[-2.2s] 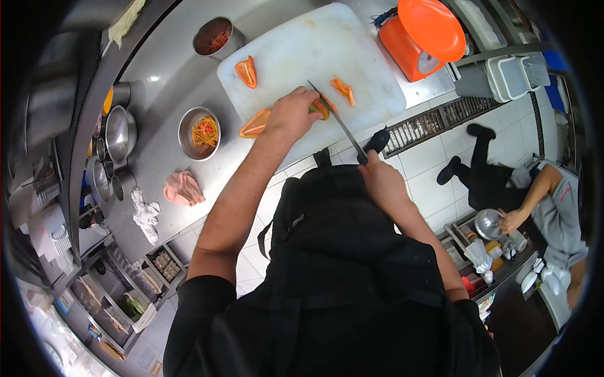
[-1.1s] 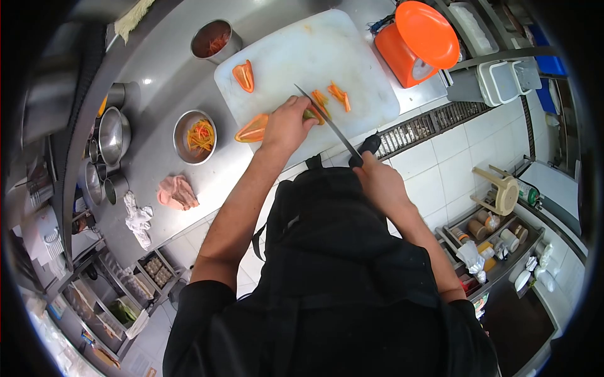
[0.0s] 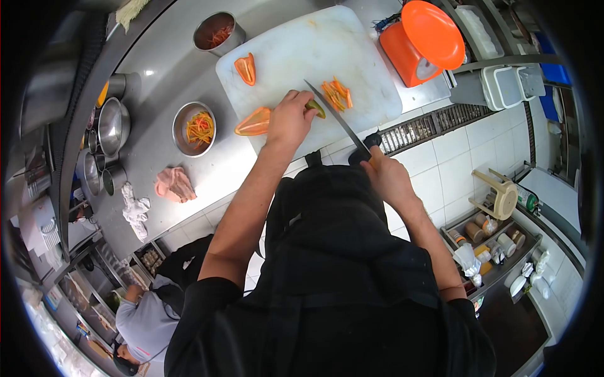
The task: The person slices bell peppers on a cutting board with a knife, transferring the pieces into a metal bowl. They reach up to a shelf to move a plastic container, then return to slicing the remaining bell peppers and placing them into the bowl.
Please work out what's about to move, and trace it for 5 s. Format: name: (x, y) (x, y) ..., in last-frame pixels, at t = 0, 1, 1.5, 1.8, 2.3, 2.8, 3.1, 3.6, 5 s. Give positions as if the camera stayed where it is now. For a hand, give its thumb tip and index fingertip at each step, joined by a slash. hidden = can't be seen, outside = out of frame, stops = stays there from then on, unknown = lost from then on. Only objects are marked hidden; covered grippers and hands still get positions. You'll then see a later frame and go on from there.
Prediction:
chef's knife with yellow handle: (343, 124) (343, 129) (337, 124) (343, 128) (337, 127) (357, 117) (366, 126) (377, 144) (358, 107)
green-orange bell pepper piece: (315, 108) (314, 108) (313, 109) (312, 110) (311, 110) (325, 106) (327, 97) (335, 106) hidden
left hand: (315, 112)/(310, 100) (311, 112)/(308, 105) (309, 112)/(308, 107) (307, 111)/(307, 107) (306, 114)/(305, 112) (317, 112)/(318, 102) (344, 133)/(349, 112) (332, 113)/(324, 85) (229, 19)/(227, 24)
right hand: (364, 163)/(374, 161) (369, 164)/(377, 158) (365, 158)/(373, 152) (369, 162)/(378, 156) (364, 161)/(373, 154) (381, 160)/(392, 154) (383, 165)/(393, 153) (391, 179)/(398, 170) (366, 135)/(373, 146)

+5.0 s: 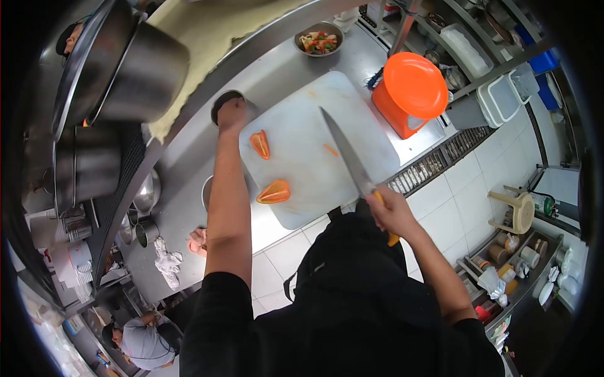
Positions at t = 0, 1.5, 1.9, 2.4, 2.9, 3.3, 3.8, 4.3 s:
chef's knife with yellow handle: (357, 172) (379, 187) (379, 187) (380, 190) (357, 190) (354, 184) (356, 188) (349, 180)
small red-orange bell pepper piece: (260, 144) (260, 144) (267, 136) (323, 162) (323, 159) (326, 163) stops
left hand: (239, 96)/(238, 99) (232, 114)/(227, 108) (280, 137)/(272, 136) (319, 165)/(308, 153) (325, 165)/(314, 146) (325, 167)/(325, 157) stops
right hand: (365, 197)/(373, 205) (378, 213)/(385, 219) (379, 212)/(387, 220) (380, 214)/(391, 218) (367, 220)/(378, 222) (368, 217)/(377, 218) (371, 222)/(381, 222) (366, 214)/(375, 213)

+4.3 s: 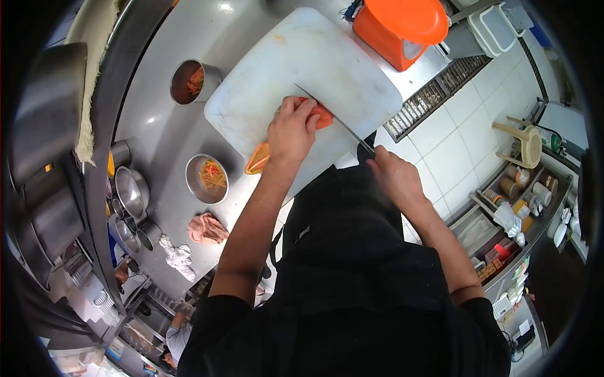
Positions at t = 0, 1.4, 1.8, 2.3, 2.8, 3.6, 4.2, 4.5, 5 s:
chef's knife with yellow handle: (345, 127) (346, 134) (342, 131) (336, 124) (334, 124) (345, 133) (346, 137) (332, 126) (333, 129)
small red-orange bell pepper piece: (317, 114) (314, 114) (314, 116) (313, 118) (313, 118) (312, 120) (315, 126) stops
left hand: (315, 118)/(313, 105) (311, 116)/(308, 105) (311, 116)/(306, 106) (310, 117)/(304, 106) (309, 117)/(302, 107) (307, 119)/(299, 109) (312, 123)/(306, 114) (311, 124)/(306, 113) (309, 129)/(305, 117)

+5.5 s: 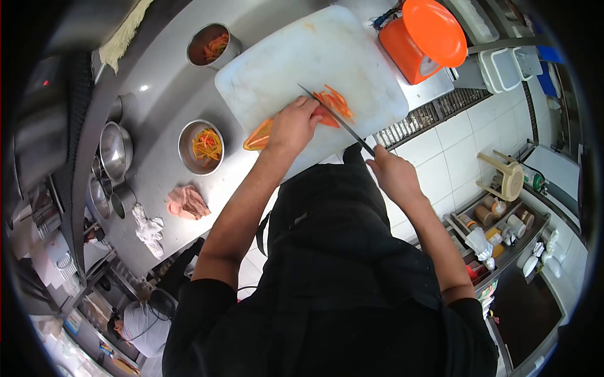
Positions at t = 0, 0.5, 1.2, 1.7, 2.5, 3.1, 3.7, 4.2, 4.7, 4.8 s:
chef's knife with yellow handle: (344, 125) (352, 136) (353, 144) (349, 141) (341, 134) (345, 140) (342, 141) (344, 143) (356, 125) (363, 124)
small red-orange bell pepper piece: (326, 116) (325, 117) (323, 118) (322, 119) (319, 119) (318, 119) (313, 118) (315, 116) (341, 101) (342, 102)
left hand: (319, 116)/(317, 106) (318, 118)/(315, 109) (317, 118)/(313, 110) (315, 120)/(313, 111) (312, 122)/(312, 116) (312, 122)/(310, 117) (309, 122)/(309, 120) (309, 122)/(308, 119) (325, 109)/(326, 105) (328, 104)/(328, 98)
right hand: (369, 164)/(381, 161) (375, 173)/(386, 169) (374, 179)/(385, 176) (371, 176)/(382, 172) (366, 171)/(379, 167) (369, 176)/(380, 172) (366, 176)/(377, 173) (368, 178)/(379, 174) (377, 164)/(389, 160) (383, 164)/(396, 162)

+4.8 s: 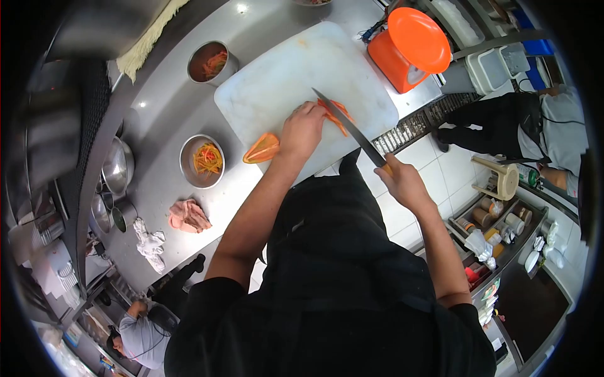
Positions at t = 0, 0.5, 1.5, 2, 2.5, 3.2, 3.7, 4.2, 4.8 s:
chef's knife with yellow handle: (356, 134) (363, 140) (351, 152) (380, 145) (363, 153) (326, 135) (294, 88) (381, 145) (369, 149)
small red-orange bell pepper piece: (335, 114) (335, 110) (338, 113) (338, 113) (334, 116) (284, 99) hidden hidden hidden
left hand: (322, 117)/(322, 111) (340, 143)/(344, 121) (346, 154)/(349, 129) (318, 131)/(305, 123) (340, 112)/(321, 115) (287, 89)/(277, 94) (211, 60)/(206, 54) (318, 104)/(329, 94) (278, 76)/(274, 73)
right hand: (377, 170)/(389, 168) (384, 178)/(395, 164) (371, 183)/(379, 167) (396, 178)/(400, 185) (378, 174)/(385, 188) (341, 157)/(356, 169) (303, 104)/(320, 113) (384, 165)/(386, 180) (376, 175)/(381, 188)

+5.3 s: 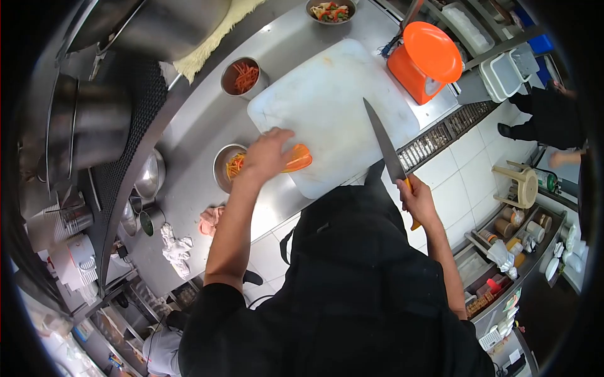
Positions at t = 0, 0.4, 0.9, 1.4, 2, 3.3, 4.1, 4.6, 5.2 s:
chef's knife with yellow handle: (392, 160) (389, 154) (366, 143) (364, 143) (360, 141) (381, 154) (371, 147) (371, 148) (364, 149)
large red-orange bell pepper piece: (297, 157) (326, 123) (335, 120) (332, 119) (331, 119) (345, 132) (346, 133) (345, 133) (341, 135)
left hand: (289, 148)/(292, 131) (317, 130)/(315, 118) (326, 134)/(324, 115) (330, 130)/(325, 114) (329, 129)/(324, 114) (344, 139)/(341, 128) (343, 139)/(342, 130) stops
right hand: (397, 180)/(404, 193) (395, 175)/(403, 187) (387, 178)/(399, 177) (388, 177)/(400, 174) (383, 174)/(394, 172) (404, 184)/(414, 183) (398, 177)/(406, 174) (398, 179)/(407, 176) (389, 179)/(398, 176)

